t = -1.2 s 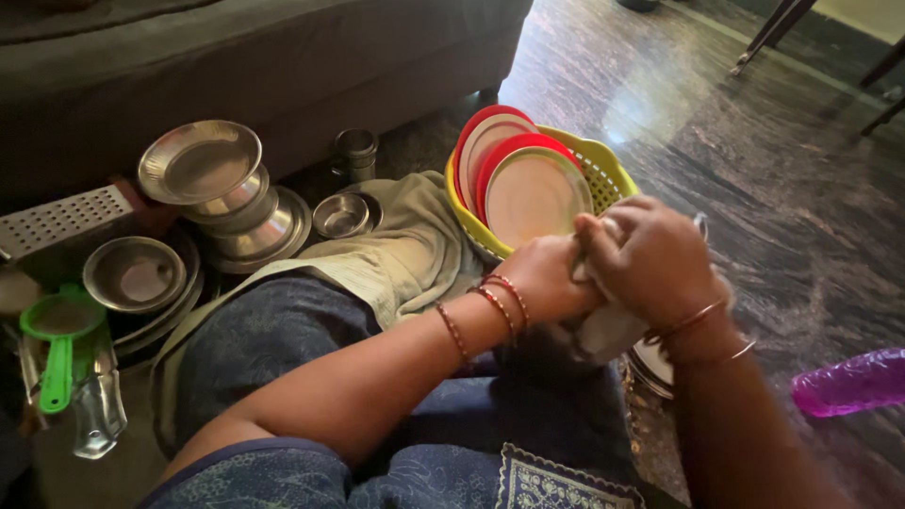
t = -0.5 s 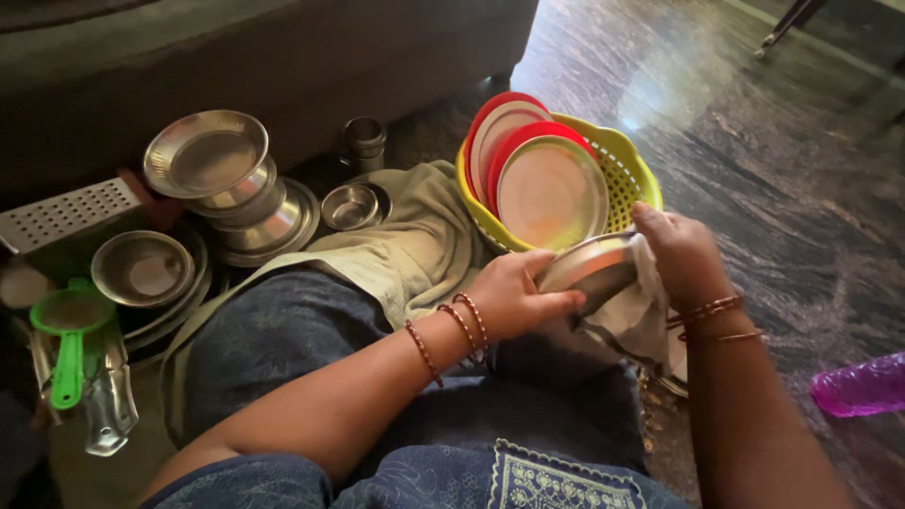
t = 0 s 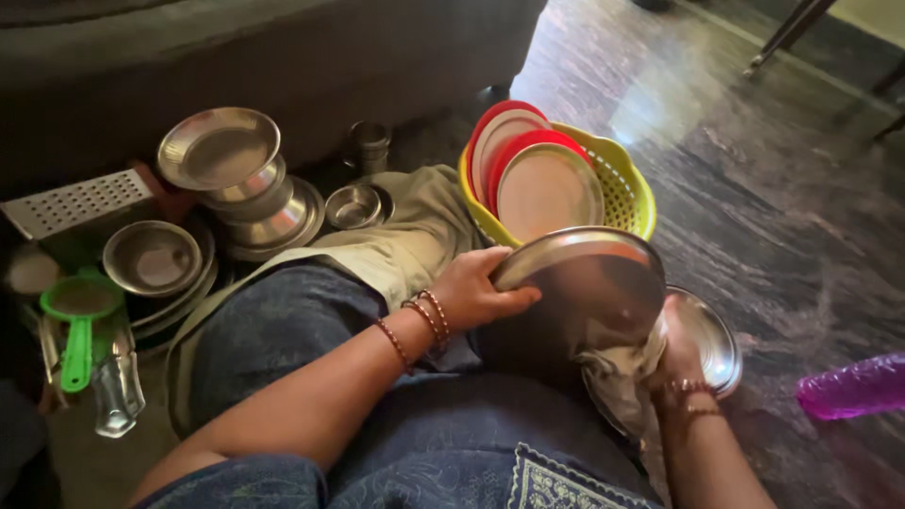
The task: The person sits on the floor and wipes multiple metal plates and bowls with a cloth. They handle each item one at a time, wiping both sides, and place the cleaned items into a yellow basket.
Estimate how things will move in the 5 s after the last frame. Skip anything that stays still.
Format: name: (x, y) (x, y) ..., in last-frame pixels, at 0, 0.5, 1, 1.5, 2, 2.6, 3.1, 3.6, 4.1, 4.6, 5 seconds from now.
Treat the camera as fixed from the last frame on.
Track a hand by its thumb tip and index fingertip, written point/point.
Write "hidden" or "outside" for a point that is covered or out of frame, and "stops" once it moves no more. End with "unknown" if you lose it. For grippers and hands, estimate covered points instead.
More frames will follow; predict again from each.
round steel plate: (577, 294) (587, 287) (566, 291) (597, 285) (604, 284) (555, 283) (534, 276) (561, 264) (559, 286) (565, 273) (560, 287)
whitish wiping cloth: (622, 375) (624, 306) (613, 362) (681, 291) (659, 331) (627, 339) (614, 283) (536, 308) (600, 246) (545, 321) (590, 226)
left hand: (536, 295)/(523, 271) (580, 312)/(556, 286) (536, 291)/(515, 271) (621, 288)/(603, 258) (583, 293)/(561, 270) (485, 228)/(503, 216) (495, 231)/(499, 198) (534, 216)/(543, 187) (547, 248)/(548, 211) (535, 220)/(545, 201) (554, 242)/(553, 201)
right hand: (672, 295)/(627, 295) (607, 217)/(612, 183) (635, 287)/(615, 274) (599, 217)/(612, 158) (686, 241)/(701, 222) (672, 309)/(676, 292) (660, 254)/(665, 225) (530, 354)/(522, 339) (583, 269)/(596, 237) (540, 361)/(535, 348) (576, 251)/(577, 236)

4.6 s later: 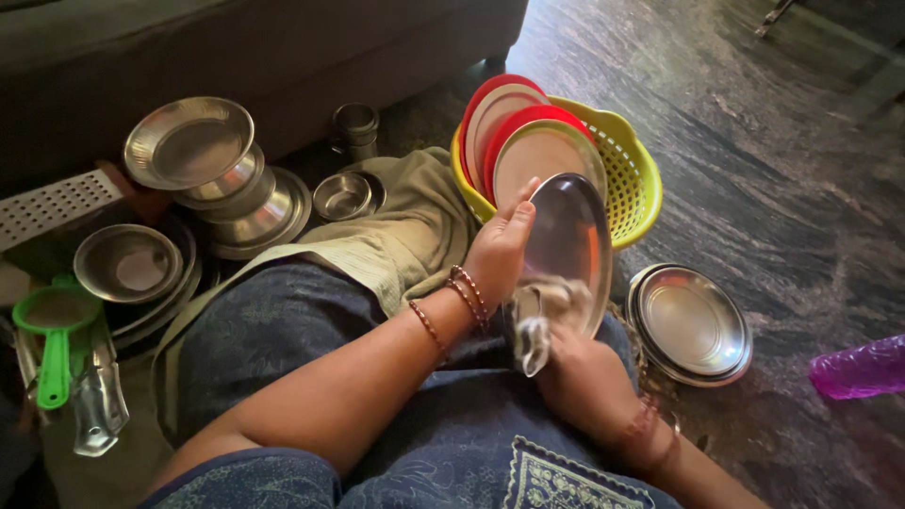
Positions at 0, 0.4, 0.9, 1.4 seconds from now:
round steel plate: (563, 262) (557, 280) (559, 268) (553, 269)
whitish wiping cloth: (543, 314) (589, 211) (552, 330) (588, 287)
left hand: (529, 207)/(540, 186) (549, 232)/(547, 187) (536, 222)/(540, 191) (528, 226)/(535, 196)
right hand: (538, 356)/(533, 343) (575, 237)/(575, 221) (549, 365)/(554, 344) (608, 281)/(572, 262)

